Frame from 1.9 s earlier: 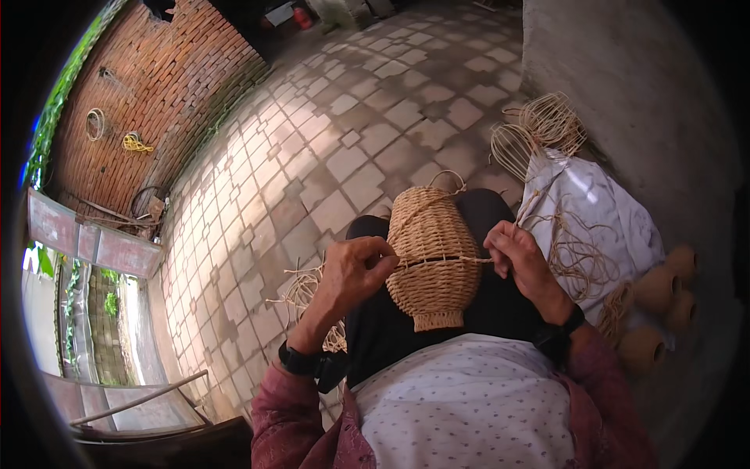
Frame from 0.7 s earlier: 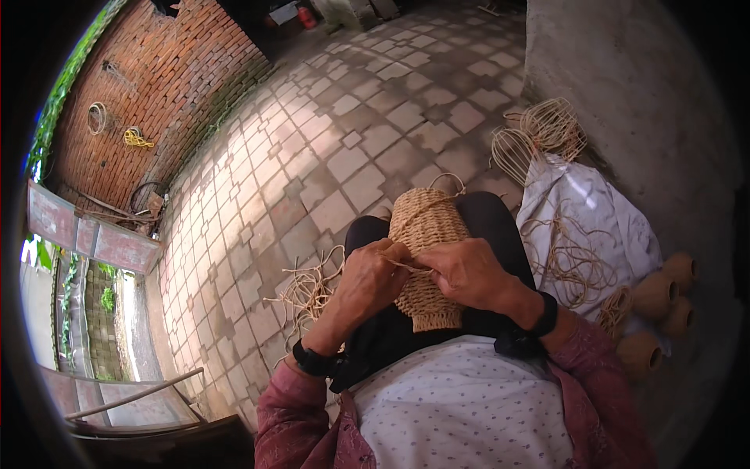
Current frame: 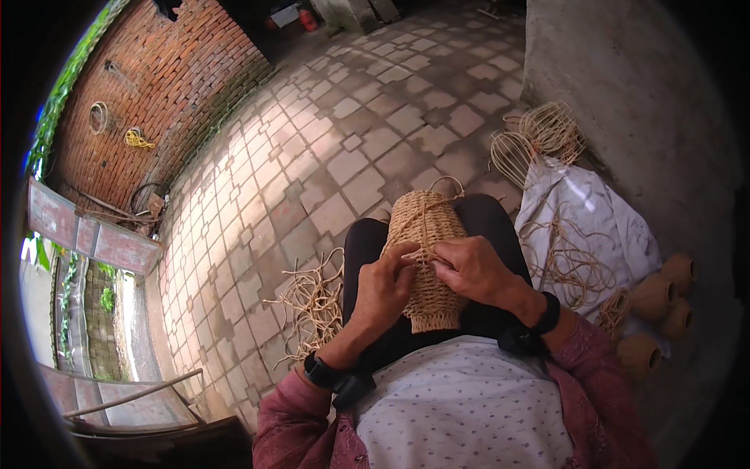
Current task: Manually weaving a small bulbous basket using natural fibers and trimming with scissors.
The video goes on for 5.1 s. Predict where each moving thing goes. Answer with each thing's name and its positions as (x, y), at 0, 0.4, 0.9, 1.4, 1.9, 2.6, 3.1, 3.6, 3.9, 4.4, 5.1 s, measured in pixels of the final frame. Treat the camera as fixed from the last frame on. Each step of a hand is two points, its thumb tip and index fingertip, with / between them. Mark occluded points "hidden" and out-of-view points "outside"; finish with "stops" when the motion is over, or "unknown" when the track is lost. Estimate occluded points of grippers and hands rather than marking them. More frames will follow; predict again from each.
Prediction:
left hand: (411, 266)/(412, 249) (418, 276)/(418, 244) (418, 275)/(417, 237) (357, 261)/(360, 254) (448, 263)/(448, 250) (408, 278)/(404, 265) (411, 263)/(420, 266) (416, 266)/(423, 258) (407, 270)/(394, 270) (389, 257)/(401, 267) (377, 248)/(375, 279)
right hand: (435, 266)/(440, 261) (440, 261)/(439, 259) (440, 265)/(440, 258) (499, 261)/(501, 255) (484, 251)/(490, 250) (370, 272)/(380, 270) (444, 280)/(449, 272) (423, 250)/(418, 245) (427, 262)/(428, 251) (456, 248)/(458, 251) (450, 229)/(464, 254)

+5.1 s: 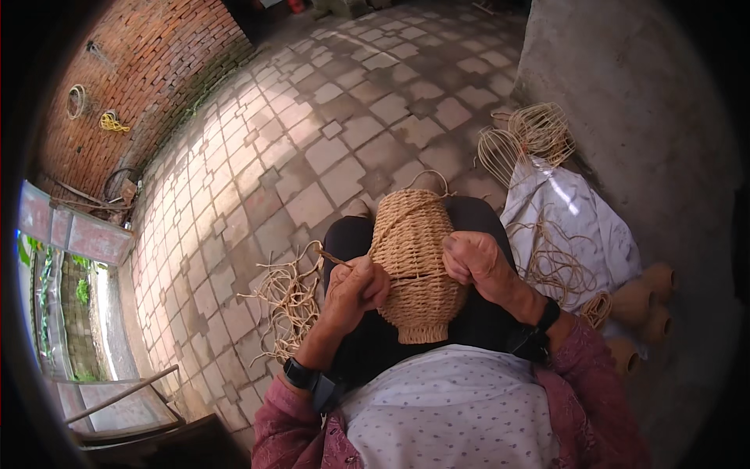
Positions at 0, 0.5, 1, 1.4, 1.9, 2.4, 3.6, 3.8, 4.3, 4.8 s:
bulbous woven fiber basket with loose strand ends: (417, 265) (420, 264) (424, 267) (423, 267) (427, 265) (425, 266) (424, 262) (426, 264) (427, 262) (434, 270)
left hand: (367, 257)/(363, 289) (381, 235)/(401, 269) (416, 227)/(412, 217) (424, 293)/(432, 280) (415, 267)/(416, 270) (416, 277)/(425, 274) (411, 272)/(413, 274) (418, 269)/(417, 270) (417, 266)/(419, 270) (424, 269)/(423, 263)
right hand: (448, 239)/(461, 265) (463, 231)/(469, 261) (465, 235)/(471, 264) (462, 235)/(470, 264) (446, 230)/(462, 258) (444, 235)/(457, 265) (439, 226)/(449, 254) (444, 225)/(449, 253) (454, 226)/(456, 253) (415, 246)/(424, 248)

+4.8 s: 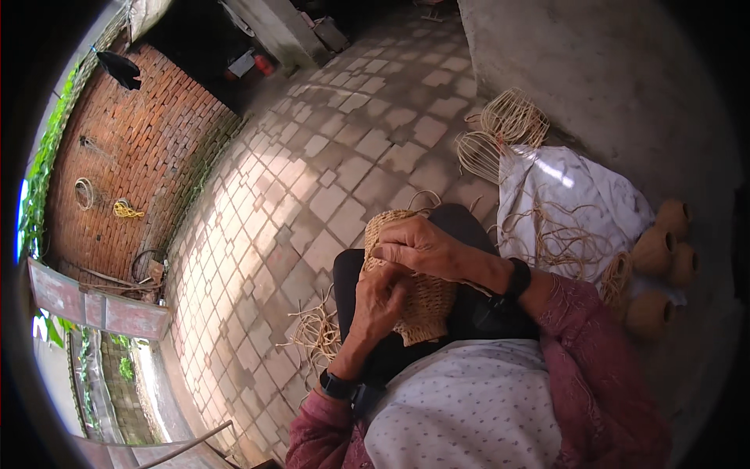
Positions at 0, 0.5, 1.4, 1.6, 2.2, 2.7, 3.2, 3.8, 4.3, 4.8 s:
left hand: (405, 277)/(404, 273) (399, 266)/(399, 262) (402, 280)/(397, 275) (401, 279)/(399, 280) (412, 289)/(408, 281) (394, 300)/(389, 300) (411, 294)/(406, 296) (427, 304)/(423, 304) (386, 291)/(383, 280) (403, 290)/(408, 281)
right hand: (378, 258)/(391, 259) (410, 270)/(411, 268) (409, 273)/(411, 265) (416, 280)/(421, 271) (415, 275)/(422, 273) (428, 245)/(434, 264) (424, 203)/(425, 221) (387, 206)/(401, 219) (440, 202)/(441, 193) (419, 314)/(415, 309)

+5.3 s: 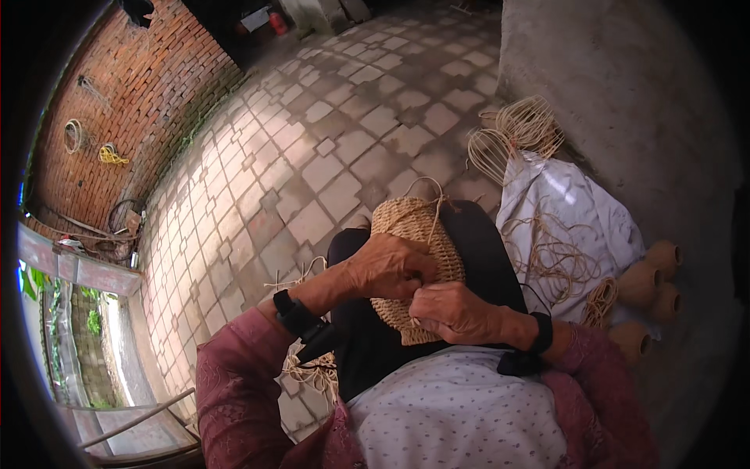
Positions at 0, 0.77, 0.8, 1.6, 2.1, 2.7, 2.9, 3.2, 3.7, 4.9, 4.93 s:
left hand: (415, 284)/(423, 281) (414, 307)/(399, 308) (411, 305)/(398, 306) (368, 272)/(372, 260) (380, 237)/(379, 215) (386, 260)/(376, 237) (416, 299)/(413, 285) (418, 291)/(414, 281) (404, 296)/(399, 291) (394, 285)/(391, 281) (396, 286)/(391, 282)
right hand: (417, 321)/(420, 318) (441, 264)/(437, 254) (440, 266)/(440, 257) (388, 202)/(391, 195) (435, 207)/(439, 185) (442, 219)/(441, 206) (445, 233)/(440, 218) (441, 250)/(439, 246) (483, 251)/(489, 243) (419, 280)/(420, 269) (419, 281)/(420, 270)

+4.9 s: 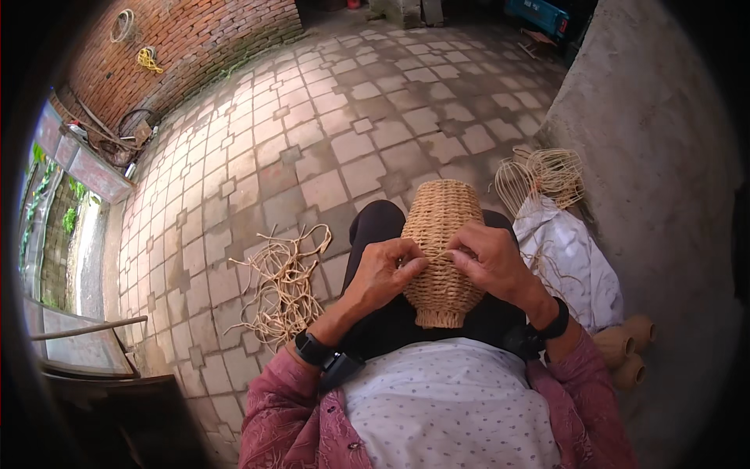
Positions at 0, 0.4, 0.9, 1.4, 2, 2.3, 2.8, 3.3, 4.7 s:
left hand: (424, 263)/(418, 258) (422, 260)/(426, 256) (424, 270)/(429, 260) (423, 270)/(430, 255) (430, 273)/(433, 259) (431, 274)/(433, 258) (433, 262)/(429, 258) (430, 253)/(427, 245) (429, 282)/(401, 230)
right hand: (452, 262)/(457, 252) (448, 261)/(453, 254) (443, 259)/(448, 254) (450, 259)/(450, 251) (450, 254)/(451, 244) (467, 244)/(473, 240) (452, 261)/(455, 257) (453, 265)/(454, 257) (493, 245)/(490, 251)

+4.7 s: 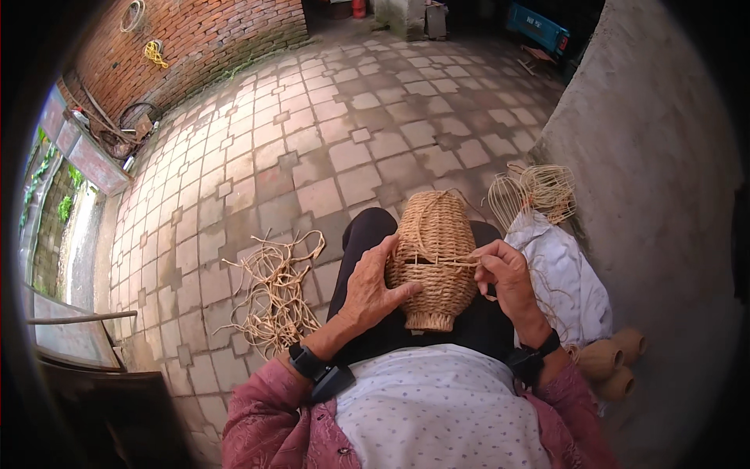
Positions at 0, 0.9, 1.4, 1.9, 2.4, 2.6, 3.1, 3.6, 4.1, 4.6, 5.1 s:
left hand: (419, 289)/(394, 238) (426, 288)/(418, 244) (445, 281)/(438, 267) (420, 269)/(412, 273) (434, 249)/(432, 237) (426, 268)/(431, 245) (414, 261)/(420, 255) (419, 270)/(418, 265) (413, 268)/(413, 263) (423, 269)/(418, 262) (429, 262)/(421, 258)
right hand: (482, 255)/(479, 261) (588, 266)/(567, 284) (498, 266)/(505, 252) (453, 275)/(455, 273) (437, 268)/(437, 262) (433, 254)/(435, 260) (432, 262)/(437, 259) (437, 258)/(442, 258) (437, 273)/(436, 267) (442, 267)/(441, 259) (437, 271)/(439, 260)

